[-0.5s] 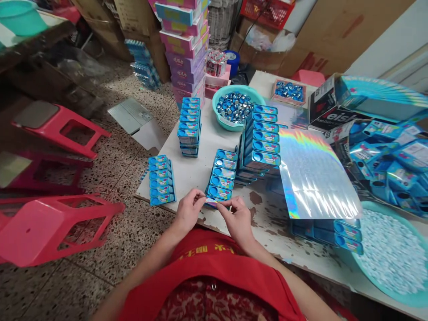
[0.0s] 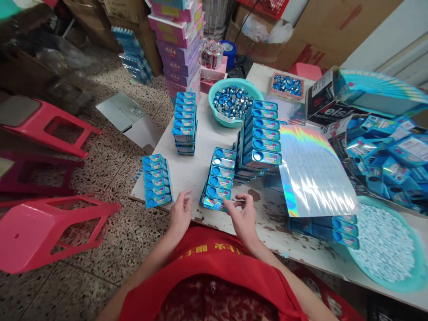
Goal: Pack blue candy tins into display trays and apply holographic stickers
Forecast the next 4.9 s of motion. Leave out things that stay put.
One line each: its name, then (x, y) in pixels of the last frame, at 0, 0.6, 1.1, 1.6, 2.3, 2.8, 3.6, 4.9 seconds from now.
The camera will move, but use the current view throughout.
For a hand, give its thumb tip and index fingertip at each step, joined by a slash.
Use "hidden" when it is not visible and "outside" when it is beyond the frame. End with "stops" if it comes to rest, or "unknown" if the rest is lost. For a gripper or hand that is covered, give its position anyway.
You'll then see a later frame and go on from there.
small holographic sticker sheet: hidden (223, 230) (236, 224) (242, 220) (247, 207) (248, 211) stops
holographic sticker strip: hidden hidden hidden hidden (275, 222) (219, 189) (217, 190) (215, 189)
left hand: (194, 198)/(195, 191) (206, 225)/(210, 224) (239, 212)/(240, 214) (247, 203)/(245, 204) (274, 206)/(277, 201) (216, 190)/(217, 189) (207, 199)/(206, 183) (246, 194)/(246, 193)
right hand: (222, 198)/(234, 194) (238, 231)/(239, 222) (250, 216)/(247, 206) (252, 216)/(251, 207) (286, 226)/(285, 231) (231, 191)/(230, 195) (221, 185)/(231, 185) (256, 208)/(255, 207)

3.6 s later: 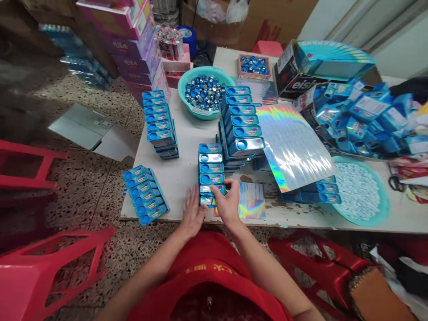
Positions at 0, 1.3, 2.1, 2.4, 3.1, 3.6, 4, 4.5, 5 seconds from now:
holographic sticker strip: hidden (247, 190) (209, 180) stops
holographic sticker strip: hidden hidden hidden hidden hidden hidden (243, 191) (247, 201) (204, 167)
left hand: (203, 202)/(198, 186) (239, 185)/(239, 183) (204, 182)/(203, 179) (199, 178)/(197, 180) (237, 214)/(238, 206) (235, 189)/(237, 186) (234, 187)/(236, 186) (245, 201)/(246, 204) (199, 164)/(198, 164)
right hand: (213, 184)/(223, 182) (251, 195)/(250, 194) (216, 178)/(218, 181) (214, 175)/(218, 174) (252, 191)/(249, 185) (241, 194)/(240, 183) (249, 197)/(249, 197) (256, 197)/(257, 202) (213, 165)/(212, 168)

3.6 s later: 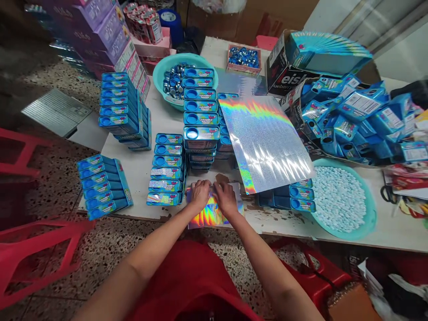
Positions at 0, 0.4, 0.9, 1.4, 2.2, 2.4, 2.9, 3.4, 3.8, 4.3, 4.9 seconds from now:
holographic sticker strip: hidden (218, 192) (205, 203) (166, 161) (170, 162) stops
holographic sticker strip: hidden hidden hidden hidden hidden hidden hidden (220, 203) (183, 205) (143, 148) (142, 149)
left hand: (207, 188)/(210, 185) (207, 186)/(210, 185) (194, 203)/(198, 206) (152, 157)/(152, 157) (151, 204)/(157, 205) (201, 209)/(202, 202) (208, 188)/(209, 187) (210, 187)/(213, 186) (189, 200)/(191, 204) (148, 147)/(151, 144) (149, 154)/(156, 146)
right hand: (215, 194)/(215, 183) (220, 198)/(221, 198) (206, 199)/(208, 204) (170, 159)/(170, 162) (200, 185)/(199, 172) (221, 196)/(220, 187) (211, 198)/(214, 185) (223, 201)/(224, 202) (201, 198)/(204, 203) (168, 147)/(171, 149) (164, 154)/(167, 149)

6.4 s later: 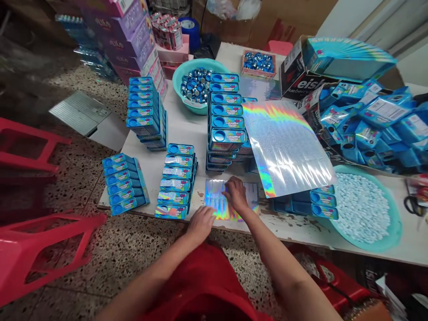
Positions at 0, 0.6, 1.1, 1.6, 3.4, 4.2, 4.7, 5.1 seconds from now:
small holographic sticker sheet: (229, 201) (231, 205) (233, 204) (229, 206) stops
holographic sticker strip: hidden hidden (238, 202) (173, 168) (180, 152) stops
holographic sticker strip: hidden hidden hidden hidden hidden (219, 191) (223, 199) (216, 228)
left hand: (214, 214)/(218, 212) (219, 187)/(220, 188) (228, 190)/(230, 185) (166, 166)/(170, 165) (150, 171)/(162, 167) (216, 189)/(218, 190) (215, 186)/(217, 186) (216, 228)/(218, 231)
right hand: (224, 189)/(224, 186) (222, 199)/(222, 187) (243, 200)/(242, 202) (185, 167)/(186, 169) (195, 185)/(199, 173) (222, 193)/(221, 188) (224, 199)/(224, 200) (223, 224)/(224, 226)

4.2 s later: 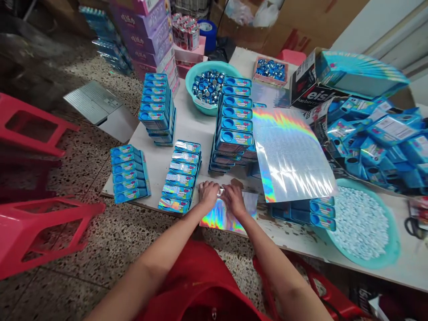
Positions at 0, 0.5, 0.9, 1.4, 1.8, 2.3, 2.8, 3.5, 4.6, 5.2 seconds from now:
holographic sticker strip: (220, 191) (223, 199) (218, 223) (118, 211) (128, 200) (131, 200) (129, 197) stops
holographic sticker strip: hidden hidden hidden hidden hidden hidden hidden hidden (185, 229) (120, 191)
left hand: (217, 189)/(219, 190) (216, 186)/(218, 186) (215, 225)/(217, 228) (99, 215)/(104, 219) (106, 202)/(112, 201) (115, 203)/(120, 197) (164, 242)/(169, 247) (211, 188)/(213, 186) (175, 229)/(173, 242) (105, 192)/(103, 203)
right hand: (223, 193)/(222, 188) (225, 199)/(224, 201) (223, 222)/(223, 224) (112, 206)/(119, 207) (121, 196)/(126, 198) (130, 195)/(144, 191) (184, 229)/(180, 226) (216, 196)/(220, 183) (191, 230)/(192, 231) (122, 186)/(126, 188)

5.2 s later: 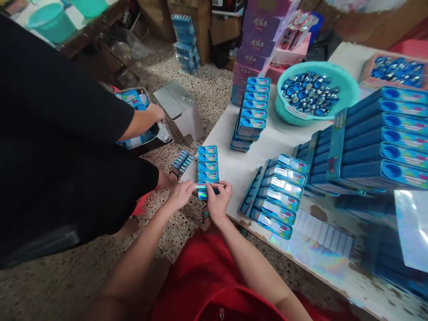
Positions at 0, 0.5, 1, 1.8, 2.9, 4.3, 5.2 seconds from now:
small holographic sticker sheet: (313, 244) (313, 244) (313, 244) (316, 245) (320, 244) (325, 247) (332, 258)
holographic sticker strip: hidden hidden hidden hidden hidden (327, 238) (235, 233)
left hand: (195, 184)/(192, 193) (197, 187)/(195, 189) (201, 213)/(200, 220) (291, 208)/(291, 208) (290, 206)/(290, 206) (293, 205)/(293, 203) (231, 232)/(229, 239)
right hand: (210, 183)/(210, 185) (213, 184)/(219, 183) (221, 235)/(215, 227) (298, 217)/(302, 207) (301, 215)/(299, 209) (339, 243)/(332, 242) (240, 232)/(240, 237)

